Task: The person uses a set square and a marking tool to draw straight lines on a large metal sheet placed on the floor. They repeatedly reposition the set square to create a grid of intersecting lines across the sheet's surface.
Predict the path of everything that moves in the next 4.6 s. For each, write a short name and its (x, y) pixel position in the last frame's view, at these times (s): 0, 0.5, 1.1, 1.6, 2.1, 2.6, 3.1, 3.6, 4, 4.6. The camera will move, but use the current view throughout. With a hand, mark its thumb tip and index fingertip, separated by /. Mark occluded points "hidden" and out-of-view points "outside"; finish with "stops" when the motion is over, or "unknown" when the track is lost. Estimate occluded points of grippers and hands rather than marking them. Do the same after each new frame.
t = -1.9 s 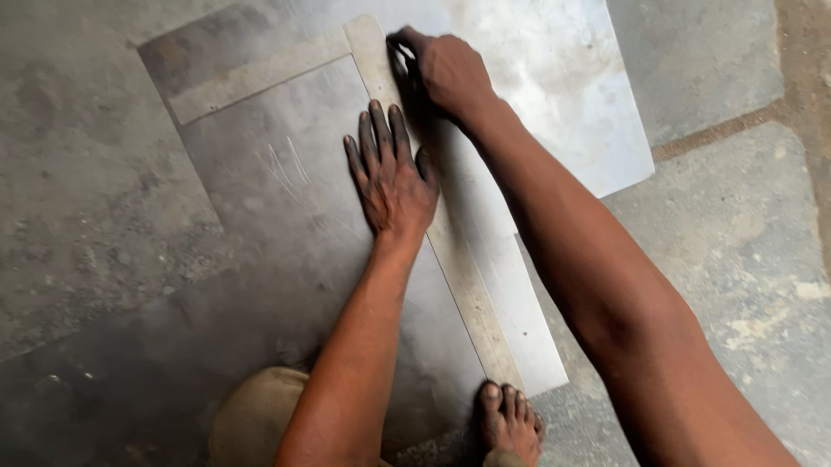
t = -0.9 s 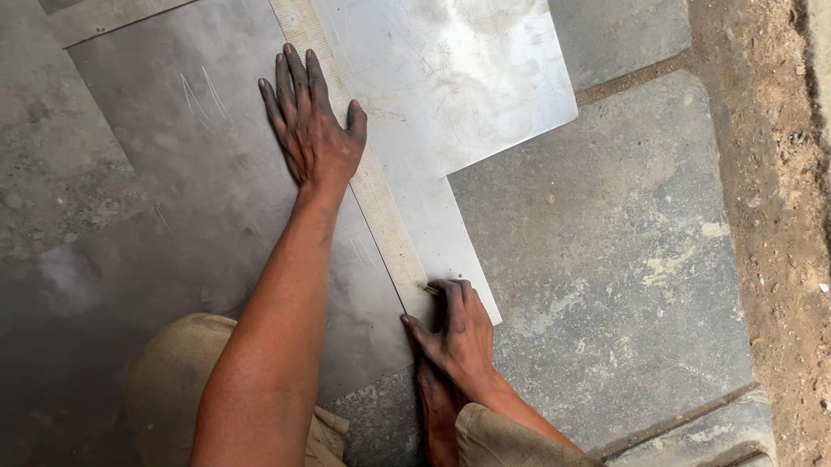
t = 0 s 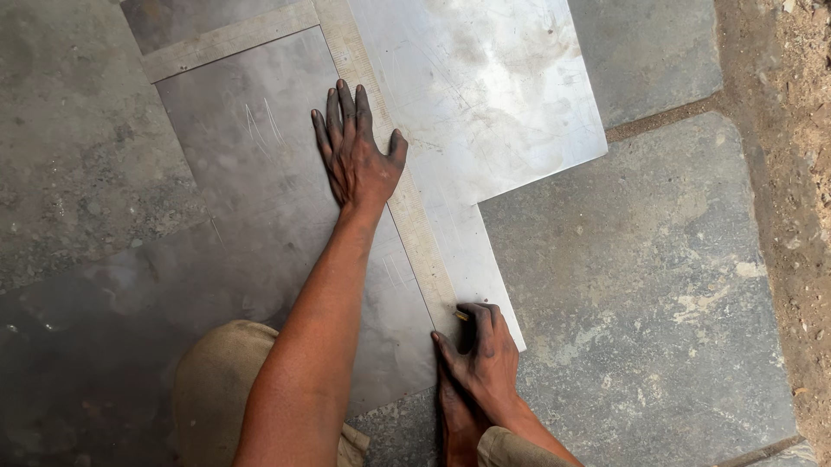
L-shaped metal set square: (395, 182) (398, 182) (394, 183) (391, 187) (403, 193) (377, 192) (375, 163) (378, 167) (332, 160) (218, 142)
thin marking tool: (462, 315) (462, 317) (466, 212) (351, 11) (477, 263) (445, 311) (445, 306) (449, 296) (419, 278) (475, 102)
left hand: (395, 134)/(355, 88) (398, 135)/(359, 86) (392, 132)/(352, 86) (381, 145)/(350, 93) (395, 127)/(353, 86) (383, 140)/(330, 98) (391, 145)/(343, 90) (381, 139)/(331, 93) (361, 143)/(301, 114) (215, 158)/(174, 144)
right hand: (435, 336)/(464, 306) (436, 337)/(465, 306) (481, 227)/(470, 211) (368, 14)/(360, 1) (485, 287)/(481, 252) (425, 345)/(460, 302) (422, 337)/(453, 299) (432, 328)/(459, 284) (415, 299)/(419, 275) (479, 107)/(475, 92)

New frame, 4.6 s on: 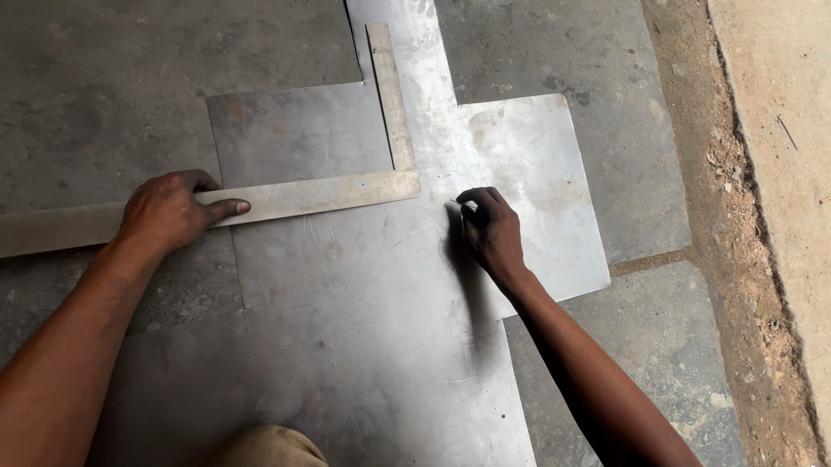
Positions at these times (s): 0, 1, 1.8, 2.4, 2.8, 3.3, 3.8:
L-shaped metal set square: (253, 204) (259, 191) (268, 184) (270, 192) (270, 191) (294, 183) (375, 227)
thin marking tool: (461, 206) (388, 196) (390, 188) (386, 199) (381, 197) (446, 314) hidden
left hand: (250, 213)/(212, 199) (256, 203)/(215, 185) (258, 198)/(218, 180) (260, 203)/(225, 185) (260, 203)/(221, 185) (321, 196)/(268, 162) (390, 218)/(353, 220)
right hand: (464, 210)/(462, 200) (392, 202)/(381, 194) (401, 183)/(399, 185) (391, 203)/(384, 197) (386, 195)/(385, 195) (449, 313)/(446, 309) (390, 394)/(427, 340)

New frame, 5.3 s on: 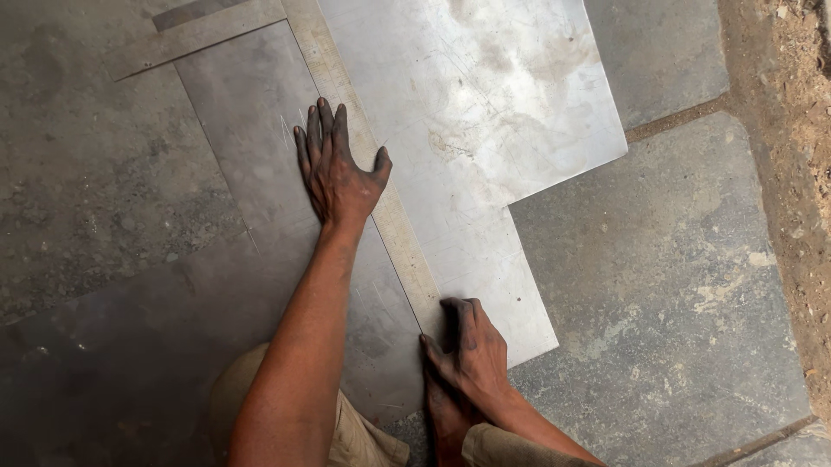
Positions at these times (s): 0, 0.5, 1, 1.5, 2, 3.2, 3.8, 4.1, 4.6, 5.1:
L-shaped metal set square: (377, 175) (372, 174) (384, 194) (381, 193) (376, 182) (368, 171) (374, 183) (373, 184) (375, 182) (354, 200)
thin marking tool: hidden (466, 120) (359, 44) (460, 321) (435, 318) (436, 328) (457, 254) (408, 77) (375, 120) (579, 351)
left hand: (381, 151)/(338, 104) (378, 151)/(343, 102) (398, 169)/(356, 114) (379, 143)/(350, 102) (381, 148)/(331, 105) (382, 154)/(348, 107) (380, 150)/(344, 105) (378, 154)/(345, 108) (372, 154)/(344, 109) (362, 172)/(328, 125)
right hand: (423, 338)/(449, 299) (469, 140)/(469, 119) (378, 52)/(357, 26) (475, 345)/(459, 306) (420, 344)/(450, 306) (421, 346)/(448, 316) (458, 268)/(457, 251) (416, 90)/(420, 86) (386, 138)/(384, 117) (583, 358)/(583, 340)

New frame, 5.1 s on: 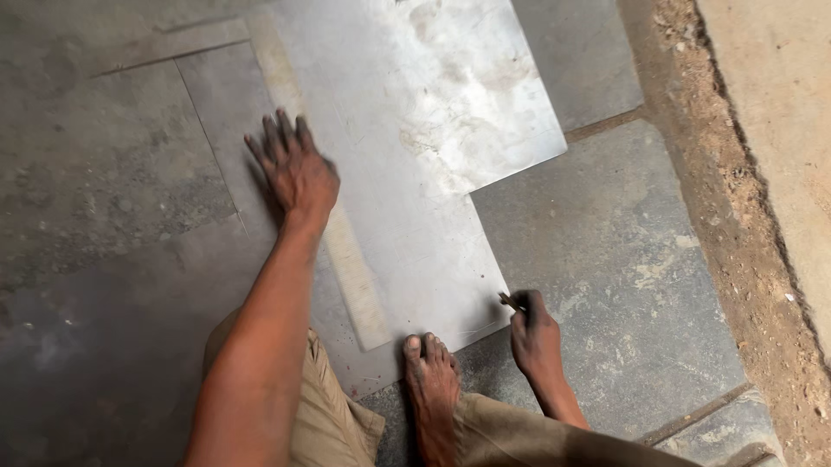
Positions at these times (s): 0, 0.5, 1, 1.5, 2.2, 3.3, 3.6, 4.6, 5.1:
thin marking tool: (509, 301) (527, 299) (494, 264) hidden hidden (403, 300) (400, 304) (398, 313) (383, 137)
large notched metal sheet: (357, 205) (358, 184) (353, 165) (346, 146) stops
left hand: (325, 158)/(296, 116) (372, 320)/(323, 303) (383, 310)/(347, 310) (308, 147)/(286, 141) (312, 134)/(273, 88) (309, 128)/(276, 100) (311, 128)/(273, 95) (315, 138)/(281, 96) (308, 129)/(281, 93)
right hand: (513, 306)/(512, 293) (509, 311)/(525, 298) (476, 276)/(489, 253) (365, 304)/(393, 264) (371, 333)/(393, 295) (381, 338)/(406, 298) (380, 340)/(403, 300) (391, 335)/(402, 309) (391, 144)/(389, 138)

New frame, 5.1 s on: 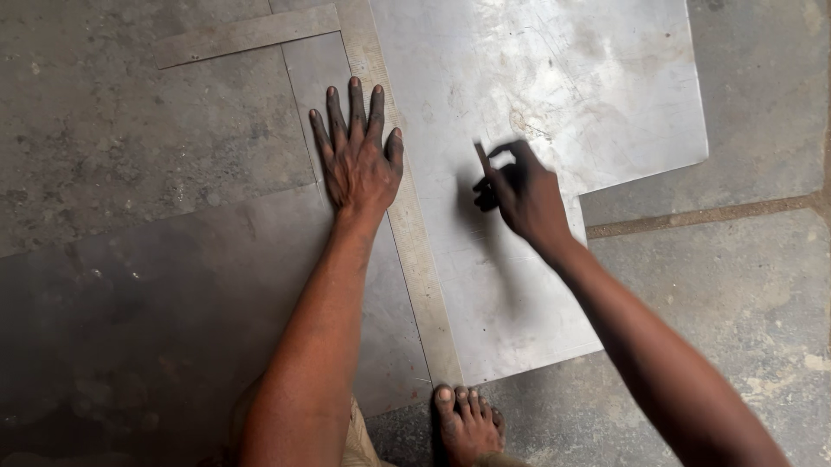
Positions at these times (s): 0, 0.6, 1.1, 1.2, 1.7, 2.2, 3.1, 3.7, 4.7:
L-shaped metal set square: (401, 208) (399, 206) (403, 202) (404, 194) (401, 204) (407, 210) (395, 188) stops
thin marking tool: (483, 160) (483, 247) (482, 315) (477, 225) (383, 15) (477, 390) (445, 338) stops
left hand: (399, 131)/(378, 86) (393, 135)/(373, 87) (397, 123)/(376, 79) (399, 126)/(377, 80) (396, 138)/(378, 92) (405, 127)/(377, 82) (399, 130)/(358, 80) stops

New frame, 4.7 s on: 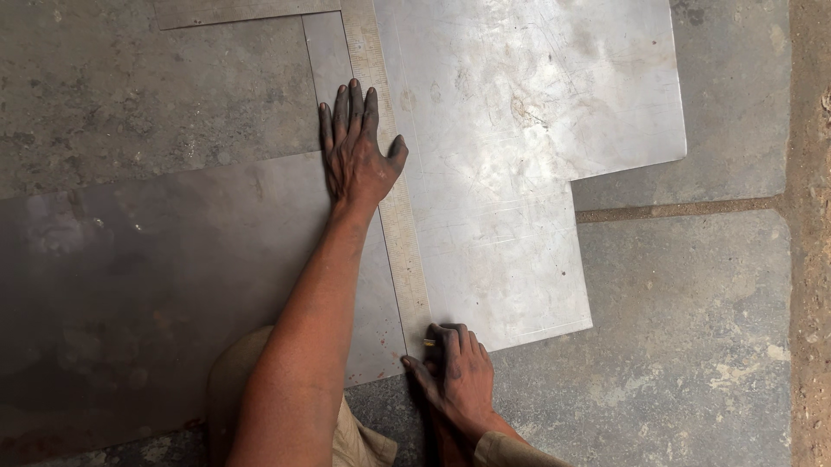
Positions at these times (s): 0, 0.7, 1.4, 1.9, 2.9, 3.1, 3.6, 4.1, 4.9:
L-shaped metal set square: (392, 195) (392, 194) (392, 202) (404, 165) (405, 151) (404, 162) (407, 193) (338, 221) (259, 242)
thin marking tool: (430, 342) (475, 161) (407, 138) (449, 218) (571, 302) (685, 292) (654, 282) (655, 272) (659, 254)
large notched metal sheet: (447, 169) (447, 169) (447, 169) (447, 169) (447, 169) (447, 169) (515, 133) (494, 178) (409, 234)
left hand: (399, 142)/(367, 90) (391, 133)/(370, 94) (387, 137)/(366, 95) (411, 192)/(389, 134) (435, 243)/(407, 175) (429, 253)/(401, 189) (435, 319)/(383, 289) (431, 290)/(376, 258) (321, 271)/(268, 234)
right hand: (408, 361)/(440, 331) (494, 185)/(478, 165) (423, 153)/(418, 130) (457, 238)/(446, 215) (579, 309)/(570, 285) (677, 310)/(690, 278) (641, 279)/(658, 274) (595, 325)/(619, 323) (654, 251)/(670, 242)

